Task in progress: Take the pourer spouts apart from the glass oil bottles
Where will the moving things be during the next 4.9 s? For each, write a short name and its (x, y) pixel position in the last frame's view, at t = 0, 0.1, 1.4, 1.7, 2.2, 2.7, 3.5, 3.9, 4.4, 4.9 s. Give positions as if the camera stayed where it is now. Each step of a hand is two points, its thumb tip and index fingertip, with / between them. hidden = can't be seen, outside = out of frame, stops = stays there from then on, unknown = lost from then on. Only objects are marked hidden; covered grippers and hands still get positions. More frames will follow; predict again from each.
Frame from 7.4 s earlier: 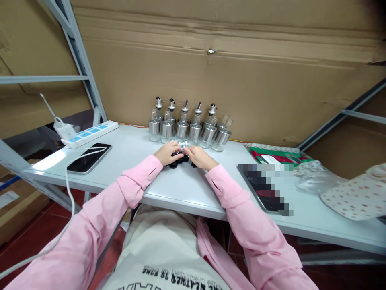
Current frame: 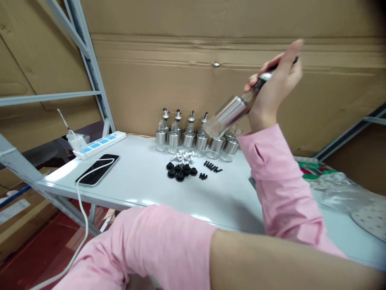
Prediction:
glass oil bottle with steel sleeve: (230, 114) (220, 136) (194, 165) (193, 166) (197, 165) (206, 148) (218, 142) stops
silver pourer spout with black stopper: (265, 79) (241, 106) (210, 127) (211, 127) (217, 117) (235, 123) hidden hidden hidden (191, 156)
small black spout tip: (296, 60) (262, 88) hidden hidden hidden hidden hidden hidden hidden hidden
right hand: (305, 42)/(277, 65) (264, 64)/(252, 90) (212, 97)/(217, 122) (231, 96)/(221, 124) (198, 113)/(206, 125) (214, 132)/(220, 133) (222, 131)/(223, 131) (220, 134)/(220, 132) (216, 117)/(212, 124) (184, 153)/(186, 155)

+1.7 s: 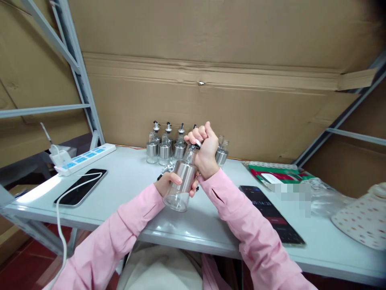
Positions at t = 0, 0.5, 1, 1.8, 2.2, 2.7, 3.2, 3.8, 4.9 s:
glass oil bottle with steel sleeve: (182, 180) (186, 179) (194, 161) (207, 154) stops
silver pourer spout with black stopper: (197, 143) (200, 134) (217, 139) hidden hidden hidden (180, 170) (182, 167) (182, 175)
left hand: (179, 182)/(196, 177) (189, 186)/(196, 177) (189, 160)/(188, 153) (177, 169)/(178, 168) (177, 172)/(179, 172) (179, 171)/(180, 168) (177, 176)/(177, 174) (182, 174)/(180, 170) (186, 179)/(178, 182)
right hand: (213, 114)/(206, 139) (184, 129)/(193, 140) (201, 146)/(206, 147) (210, 143)/(211, 143) (208, 146)/(208, 144) (203, 131)/(200, 137) (174, 167)/(176, 168) (183, 169)/(185, 168) (180, 173)/(187, 172)

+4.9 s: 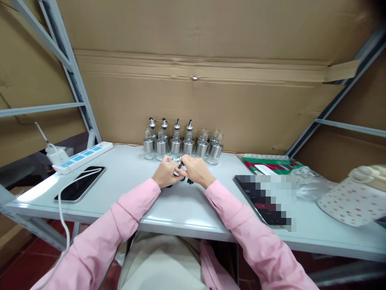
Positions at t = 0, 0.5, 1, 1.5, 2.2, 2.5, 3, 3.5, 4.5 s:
silver pourer spout with black stopper: (178, 169) (171, 164) (173, 164) (174, 165) (175, 166) (174, 167) (174, 166) (175, 167) (178, 170)
black spout lever cap: (182, 164) (203, 153) (211, 175) (211, 175) (204, 173) (202, 173) (202, 172) (202, 172) hidden
left hand: (182, 173)/(175, 175) (179, 165)/(172, 169) (179, 167)/(172, 170) (180, 168)/(174, 170) (180, 169)/(174, 171) (180, 169)/(174, 172) (181, 170)/(174, 172) (180, 170)/(174, 172) (187, 176)/(174, 177)
right hand: (176, 166)/(183, 166) (201, 152)/(202, 156) (211, 173)/(210, 174) (208, 168)/(210, 175) (202, 169)/(200, 173) (199, 168)/(199, 172) (196, 166)/(192, 168) (209, 169)/(203, 171) (182, 160)/(188, 169)

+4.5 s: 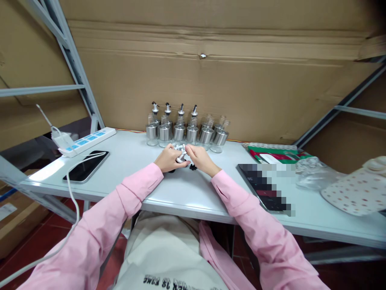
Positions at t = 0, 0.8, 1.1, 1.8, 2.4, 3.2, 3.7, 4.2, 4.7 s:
small black spout tip: hidden (194, 161) (192, 162) (192, 163) (190, 165) (194, 170) stops
right hand: (185, 146)/(190, 155) (193, 158)/(193, 162) (191, 159)/(193, 163) (190, 161)/(193, 167) (188, 164)/(193, 168) (192, 171)/(193, 170) (194, 173)/(194, 169) (199, 175)/(195, 166) (190, 169)/(194, 169)

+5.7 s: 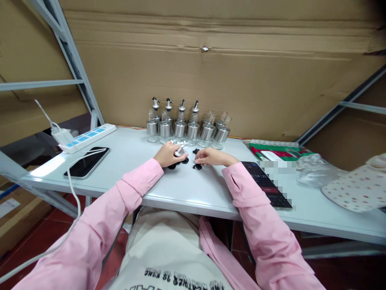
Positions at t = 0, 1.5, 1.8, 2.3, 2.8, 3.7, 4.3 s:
silver pourer spout with black stopper: (179, 151) (185, 149) (188, 147) (190, 147) (189, 143) (180, 138) (182, 138)
left hand: (187, 155)/(180, 156) (188, 152)/(185, 145) (188, 151)/(184, 147) (187, 150)/(183, 147) (187, 141)/(179, 151) (177, 137)/(177, 138) (181, 140)/(179, 139)
right hand: (194, 163)/(197, 164) (185, 141)/(192, 153) (189, 137)/(193, 153) (190, 136)/(195, 152) (193, 136)/(193, 152) (180, 133)/(184, 141) (183, 132)/(189, 139)

